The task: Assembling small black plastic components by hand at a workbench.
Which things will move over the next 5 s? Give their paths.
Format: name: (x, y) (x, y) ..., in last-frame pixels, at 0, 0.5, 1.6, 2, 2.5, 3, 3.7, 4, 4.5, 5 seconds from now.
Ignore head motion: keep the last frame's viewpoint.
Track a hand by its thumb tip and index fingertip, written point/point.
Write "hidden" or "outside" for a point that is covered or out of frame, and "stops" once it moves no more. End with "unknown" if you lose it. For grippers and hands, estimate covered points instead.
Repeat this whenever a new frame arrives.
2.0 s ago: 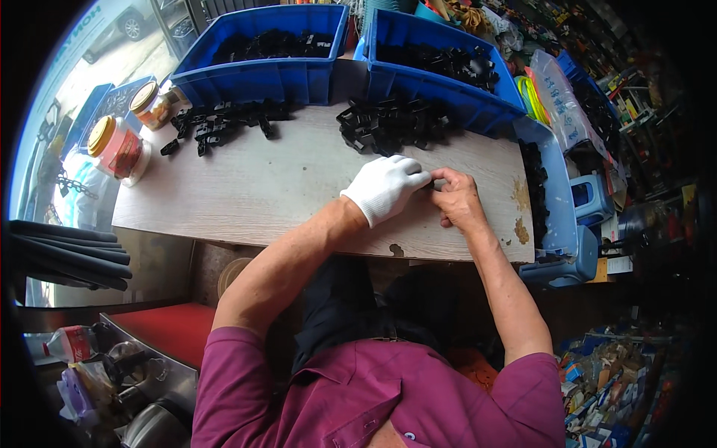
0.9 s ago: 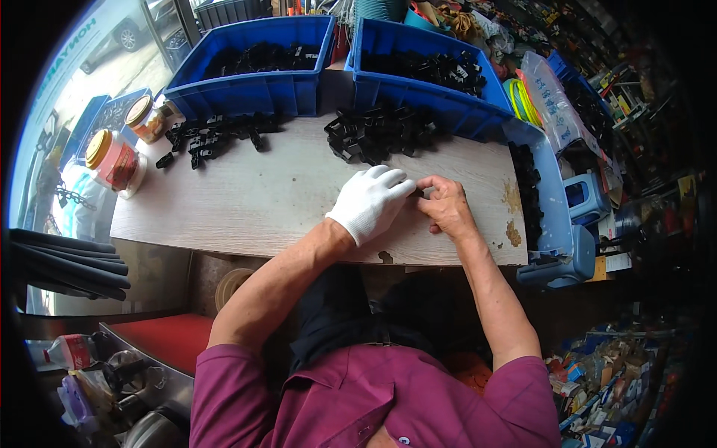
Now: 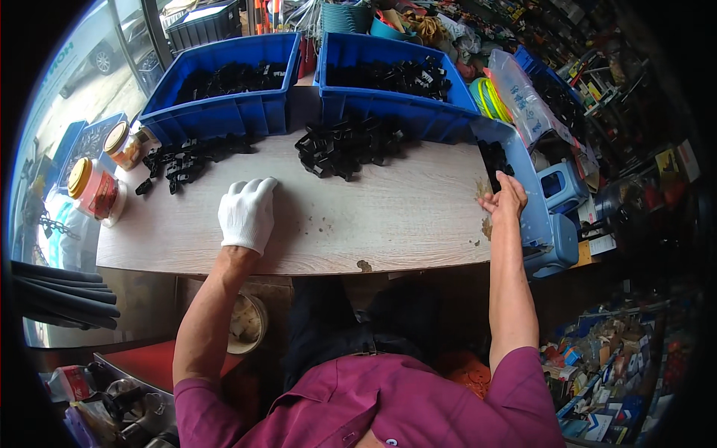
small black plastic insert: hidden (306, 184) (302, 187) (347, 192) (394, 199) hidden hidden hidden hidden hidden
black plastic clip housing: hidden (419, 142) (398, 192) (398, 192) (402, 200) (406, 202) (427, 195) hidden hidden hidden
left hand: (266, 191)/(273, 185) (297, 193)/(301, 183) (297, 194)/(300, 179) (340, 202)/(345, 183) (383, 199)/(397, 188) (383, 214)/(396, 198) (272, 157)/(277, 141) (260, 160)/(264, 147) (272, 160)/(272, 157) (271, 161)/(271, 154)
right hand: (495, 171)/(500, 174) (408, 146)/(416, 129) (402, 197)/(408, 203) (397, 201)/(400, 183) (400, 210)/(396, 197) (402, 212)/(395, 198) (427, 203)/(433, 198) (505, 183)/(508, 186) (404, 165)/(414, 150) (395, 151)/(402, 145)

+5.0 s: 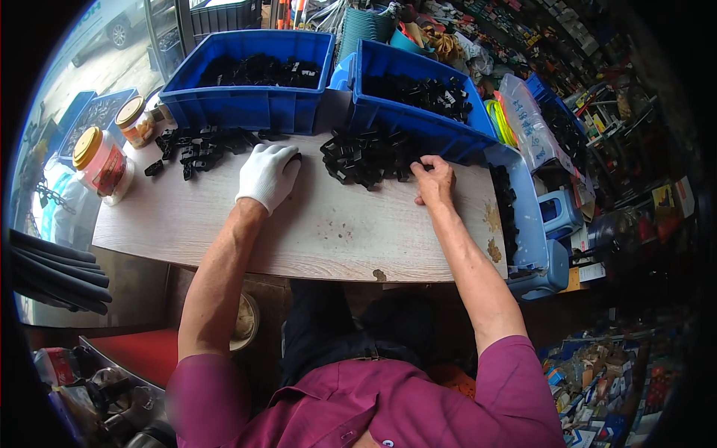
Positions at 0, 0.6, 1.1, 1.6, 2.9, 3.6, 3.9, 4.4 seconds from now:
small black plastic insert: (296, 158) (315, 169) (404, 209) (402, 214) hidden hidden hidden hidden
black plastic clip housing: (426, 167) (408, 203) (405, 214) (408, 216) (402, 209) hidden hidden hidden
left hand: (290, 159)/(291, 152) (310, 173)/(314, 159) (390, 211)/(403, 201) (391, 215)/(405, 205) (279, 148)/(286, 140) (301, 177)/(316, 160) (311, 181)/(325, 166) (318, 177)/(322, 162)
right hand: (412, 164)/(418, 159) (415, 201)/(420, 201) (401, 222)/(403, 211) (402, 225)/(402, 212) (403, 217)/(411, 211) (496, 191)/(496, 195) (431, 164)/(436, 168) (426, 169)/(430, 178)

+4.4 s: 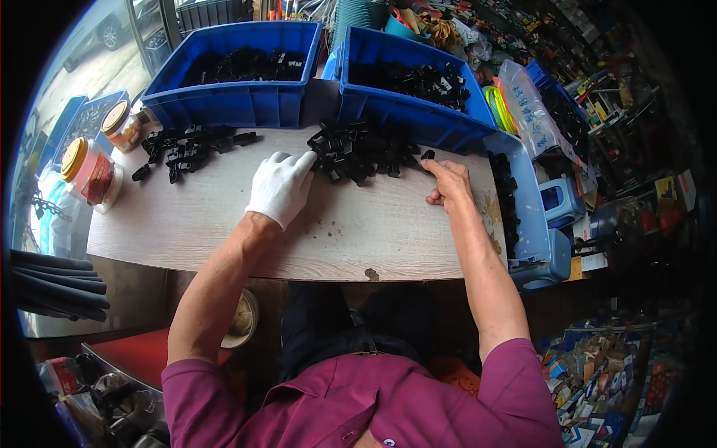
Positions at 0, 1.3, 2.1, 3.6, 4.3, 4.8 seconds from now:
small black plastic insert: (315, 164) (398, 205) hidden hidden hidden hidden
black plastic clip housing: (428, 157) (403, 205) (416, 202) hidden hidden hidden
small black plastic insert: (245, 138) (245, 138) hidden (283, 140) (384, 209) (393, 216)
black plastic clip housing: hidden hidden hidden (415, 163) (392, 214) (399, 216)
left hand: (308, 172)/(312, 156) (384, 208)/(398, 196) (282, 141)/(274, 122) (280, 141)/(275, 141) (367, 208)/(378, 196) (379, 214)/(399, 203)
right hand: (422, 160)/(427, 169) (396, 215)/(391, 201) (413, 212)/(419, 204) (406, 165)/(415, 157) (392, 224)/(393, 214) (396, 227)/(393, 211)

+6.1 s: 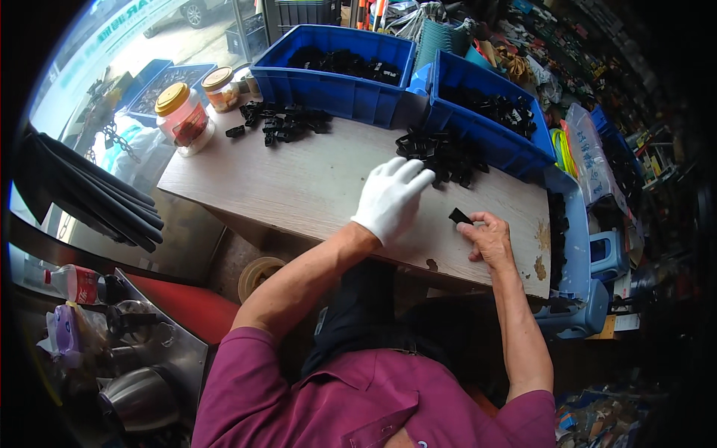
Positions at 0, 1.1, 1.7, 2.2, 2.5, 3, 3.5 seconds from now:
small black plastic insert: hidden (351, 156) (395, 171) (431, 197) hidden hidden hidden
black plastic clip housing: hidden (459, 180) (456, 187) (434, 201) (425, 205) (432, 207) (506, 210)
left hand: (415, 192)/(430, 173) (341, 155)/(339, 150) (392, 175)/(394, 164) (420, 197)/(429, 187) (409, 209)/(423, 200) (412, 213)/(424, 202) (293, 146)/(296, 139)
right hand: (460, 224)/(465, 220) (464, 175)/(468, 182) (454, 191)/(456, 196) (426, 209)/(433, 196) (418, 215)/(416, 201) (425, 216)/(424, 202) (505, 214)/(508, 218)

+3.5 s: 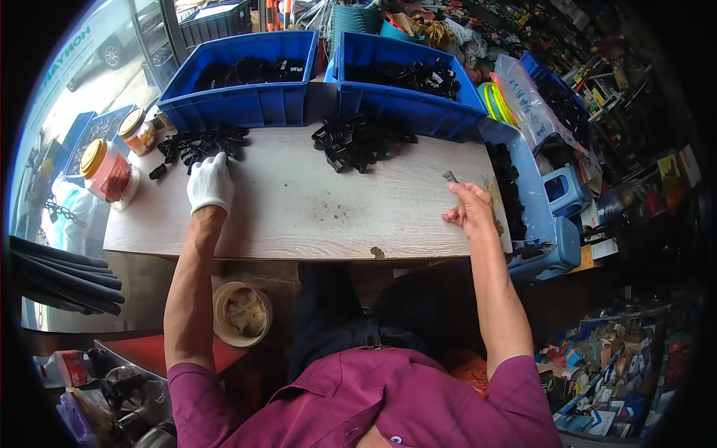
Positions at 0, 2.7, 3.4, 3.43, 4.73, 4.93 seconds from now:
black plastic clip housing: hidden (398, 196) (382, 189) (384, 189) hidden hidden
left hand: (221, 166)/(224, 158) (377, 204)/(392, 189) (197, 169)/(198, 159) (201, 168)/(203, 158) (304, 169)/(302, 169) (305, 167)/(303, 164)
right hand: (450, 182)/(455, 185) (389, 203)/(386, 195) (380, 197)/(387, 191) (381, 197)/(388, 191) (411, 145)/(417, 131) (407, 145)/(412, 135)

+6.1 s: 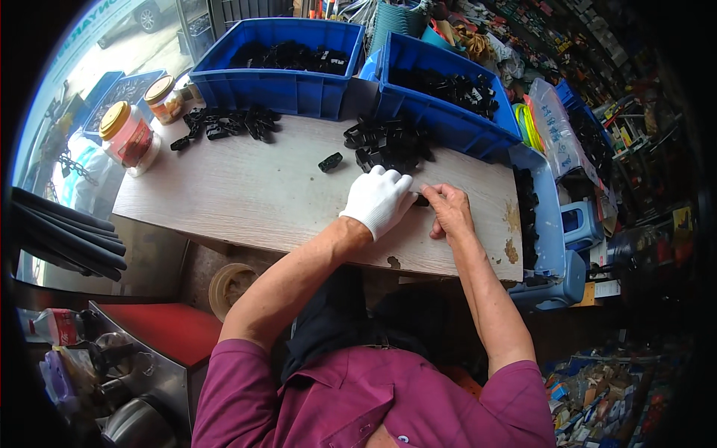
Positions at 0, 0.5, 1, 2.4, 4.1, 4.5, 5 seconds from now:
small black plastic insert: (330, 162) (350, 169) (410, 206) hidden hidden hidden hidden
black plastic clip housing: (421, 200) (412, 189) (416, 207) hidden hidden hidden hidden
small black plastic insert: hidden hidden hidden (301, 152) (371, 175) (382, 173) (376, 178)
black plastic clip housing: hidden hidden hidden (366, 163) (366, 163) (385, 189) (380, 183)
left hand: (405, 193)/(403, 182) (342, 177)/(348, 162) (398, 208)/(413, 200) (290, 157)/(297, 147) (366, 183)/(367, 167) (374, 179)/(376, 165) (365, 182)/(372, 169)
right hand: (422, 186)/(423, 194) (411, 201)/(417, 192) (412, 214)/(407, 201) (450, 184)/(456, 179) (385, 203)/(388, 190) (377, 196)/(380, 191) (381, 191)/(381, 172)

